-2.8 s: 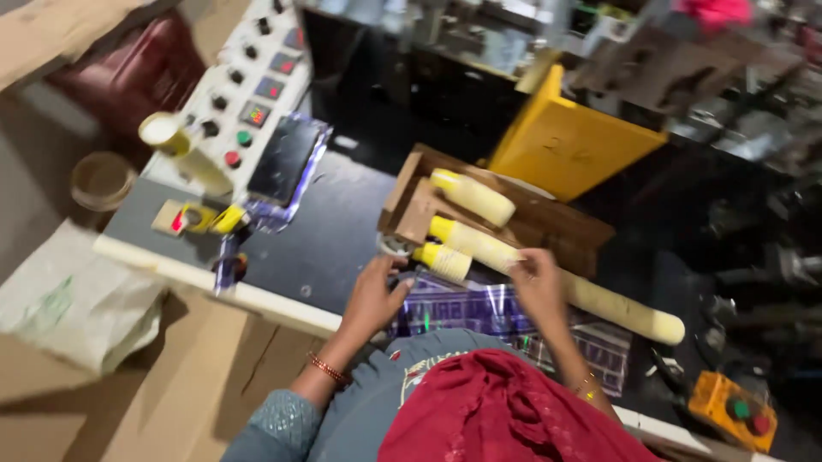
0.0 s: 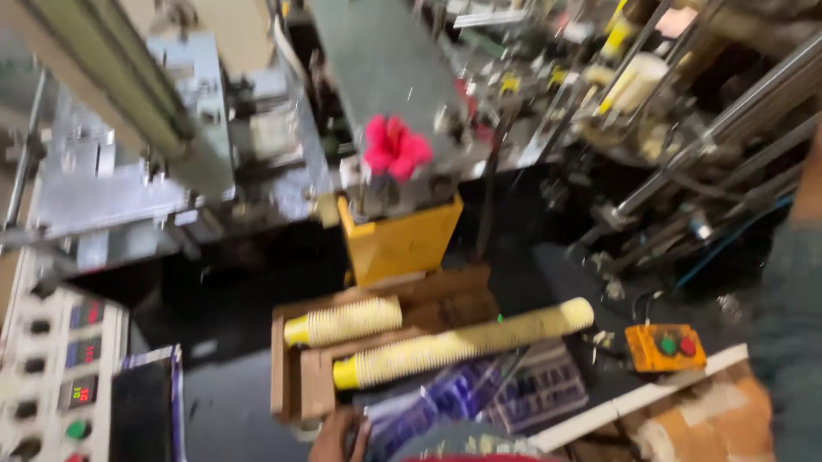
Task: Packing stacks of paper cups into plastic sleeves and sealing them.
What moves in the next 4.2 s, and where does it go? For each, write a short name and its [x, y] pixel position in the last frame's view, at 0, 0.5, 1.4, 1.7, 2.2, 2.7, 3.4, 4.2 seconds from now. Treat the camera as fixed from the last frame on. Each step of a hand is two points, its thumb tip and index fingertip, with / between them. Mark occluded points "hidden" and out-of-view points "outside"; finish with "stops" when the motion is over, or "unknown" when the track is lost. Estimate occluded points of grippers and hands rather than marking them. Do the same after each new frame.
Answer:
stack of yellow paper cups: [344, 321] [344, 321] [380, 324] [374, 329] [378, 334] stops
few nested yellow paper cups: hidden hidden [465, 304] [473, 303] [498, 308] stops
clear plastic sleeve with purple print: [430, 400] [434, 426] [463, 405] [463, 405] [471, 412] [464, 436] [475, 446] [511, 415]
left hand: [366, 424]/[360, 415] [391, 450]/[384, 442] [465, 310]/[466, 290] [462, 312]/[461, 294] [462, 405]/[445, 392] [448, 412]/[442, 410] [431, 461]/[404, 444] [397, 427]/[367, 434]

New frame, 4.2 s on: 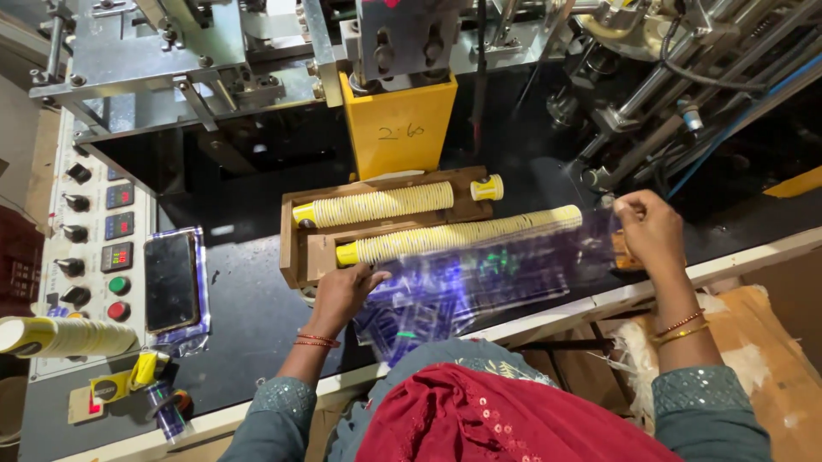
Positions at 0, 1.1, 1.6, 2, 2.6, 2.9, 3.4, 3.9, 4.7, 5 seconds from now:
stack of yellow paper cups: [374, 205] [374, 205] [374, 205] [374, 205] [374, 205] [374, 205] [379, 212] [449, 273] [423, 293] [409, 299]
clear plastic sleeve with purple print: [488, 267] [445, 290] [448, 293] [444, 293] [417, 278] [400, 272] [377, 271] [379, 268] [380, 211] [396, 282]
left hand: [387, 278]/[360, 284] [429, 283]/[431, 273] [449, 284]/[430, 297] [439, 279]/[426, 285] [420, 270]/[407, 267] [385, 251]/[387, 241] [318, 232]/[317, 231] [383, 221]/[378, 219] [424, 285]/[426, 272] [454, 363]/[447, 347]
right hand: [622, 204]/[627, 202] [456, 269]/[446, 248] [448, 270]/[453, 266] [444, 269]/[441, 265] [437, 265]/[441, 266] [416, 295]/[426, 295] [447, 206]/[455, 208] [420, 205]/[419, 171] [450, 292]/[427, 260] [515, 414]/[477, 329]

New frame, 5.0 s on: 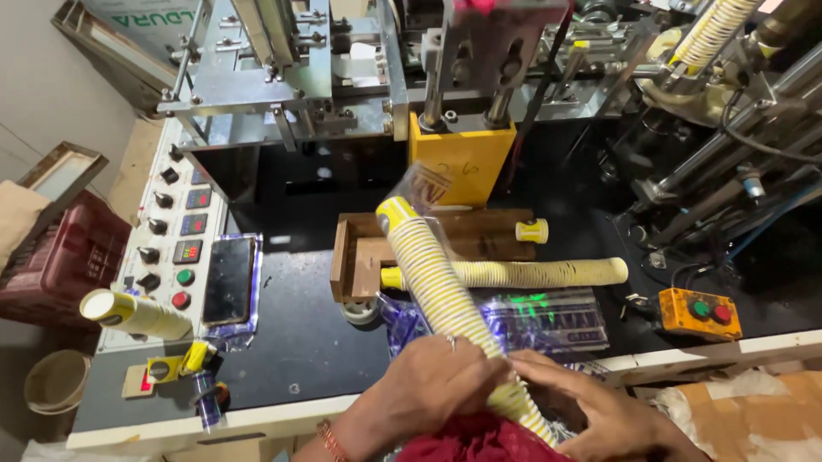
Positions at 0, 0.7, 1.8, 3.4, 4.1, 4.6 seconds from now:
stack of yellow paper cups: [460, 321] [438, 325] [504, 262] [487, 315] outside hidden
clear plastic sleeve with purple print: [452, 302] [439, 323] [502, 265] [484, 317] outside hidden
left hand: [502, 385]/[497, 368] [578, 370]/[572, 356] [485, 289]/[516, 266] [467, 261]/[464, 277] outside outside
right hand: [553, 454]/[517, 363] [531, 345]/[513, 294] [554, 361]/[534, 323] [510, 299]/[518, 307] unknown

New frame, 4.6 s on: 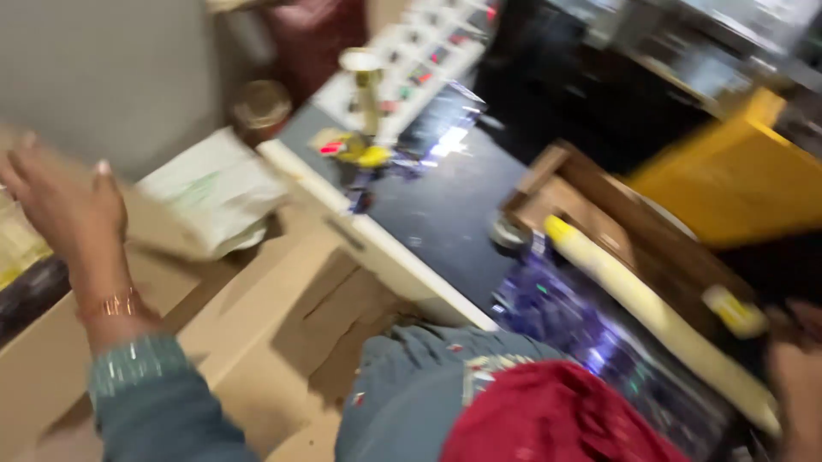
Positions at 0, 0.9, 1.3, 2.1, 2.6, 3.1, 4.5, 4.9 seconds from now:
long stack of yellow paper cups: [661, 321] [649, 324] [661, 323] [750, 332] [737, 327] [716, 296] [676, 252] [702, 244]
few nested yellow paper cups: [733, 311] [733, 311] [733, 311] [733, 311] [733, 311] [733, 311] hidden [573, 247]
left hand: [116, 177]/[46, 145] [666, 331]/[673, 322] [674, 335]/[695, 317] [709, 306]/[740, 290] [703, 293]/[733, 280] [665, 264]/[709, 242] [628, 226]/[665, 213] [606, 254]/[618, 240]
right hand: [776, 329]/[793, 327] [767, 438]/[805, 444] [784, 429]/[808, 425] outside outside [812, 374]/outside [754, 325]/[772, 321] [672, 286]/[684, 268]

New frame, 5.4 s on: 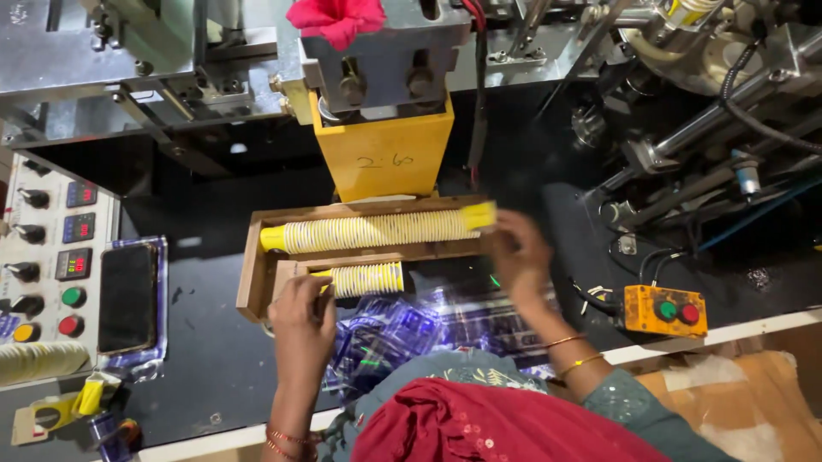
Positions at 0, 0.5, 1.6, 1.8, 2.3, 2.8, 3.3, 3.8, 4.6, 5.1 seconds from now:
long stack of yellow paper cups: [375, 231] [379, 229] [353, 234] stops
clear plastic sleeve with purple print: [392, 334] [392, 334] [394, 331] [397, 323] [445, 275] [520, 265] [546, 299] [418, 338] [419, 329] [396, 324]
left hand: [333, 294]/[329, 281] [391, 253]/[393, 244] [369, 312]/[356, 292] [358, 303]/[353, 295] [368, 332]/[364, 320] [449, 377]/[457, 360] [370, 323]/[369, 330] [401, 358]/[384, 383] [394, 350]/[393, 334] [383, 309]/[380, 308]
right hand: [481, 233]/[487, 220] [484, 224]/[485, 210] [413, 310]/[416, 299] [425, 298]/[423, 291] [487, 268]/[483, 262] [547, 267]/[586, 230] [654, 356]/[731, 369] [412, 361]/[412, 347] [411, 341]/[421, 342] [378, 358]/[390, 354]

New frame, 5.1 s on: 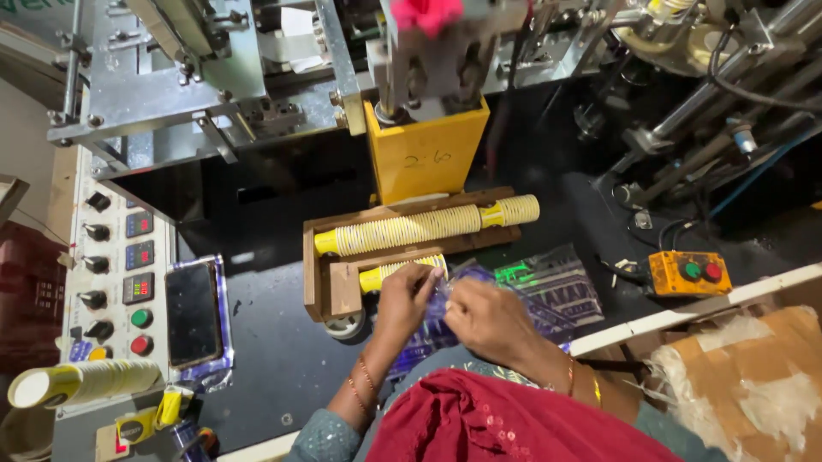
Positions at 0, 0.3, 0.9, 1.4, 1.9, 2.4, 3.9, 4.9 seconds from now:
long stack of yellow paper cups: [398, 230] [398, 230] [398, 230] [398, 230] [410, 263] [487, 275] [429, 307] [492, 310]
clear plastic sleeve with purple print: [443, 302] [449, 304] [462, 305] [430, 287] [393, 294] [429, 283] [417, 288] [502, 305]
left hand: [441, 275]/[436, 277] [453, 283]/[439, 264] [459, 287]/[457, 278] [382, 249]/[382, 259] [344, 257]/[340, 244] [428, 213]/[429, 198] [505, 397]/[513, 372] [462, 346]/[484, 348]
right hand: [449, 307]/[460, 303] [457, 287]/[455, 243] [471, 283]/[481, 284] [460, 247]/[467, 252] [472, 267]/[473, 254] [472, 211]/[451, 145] [530, 420]/[518, 356] [581, 273]/[565, 248]

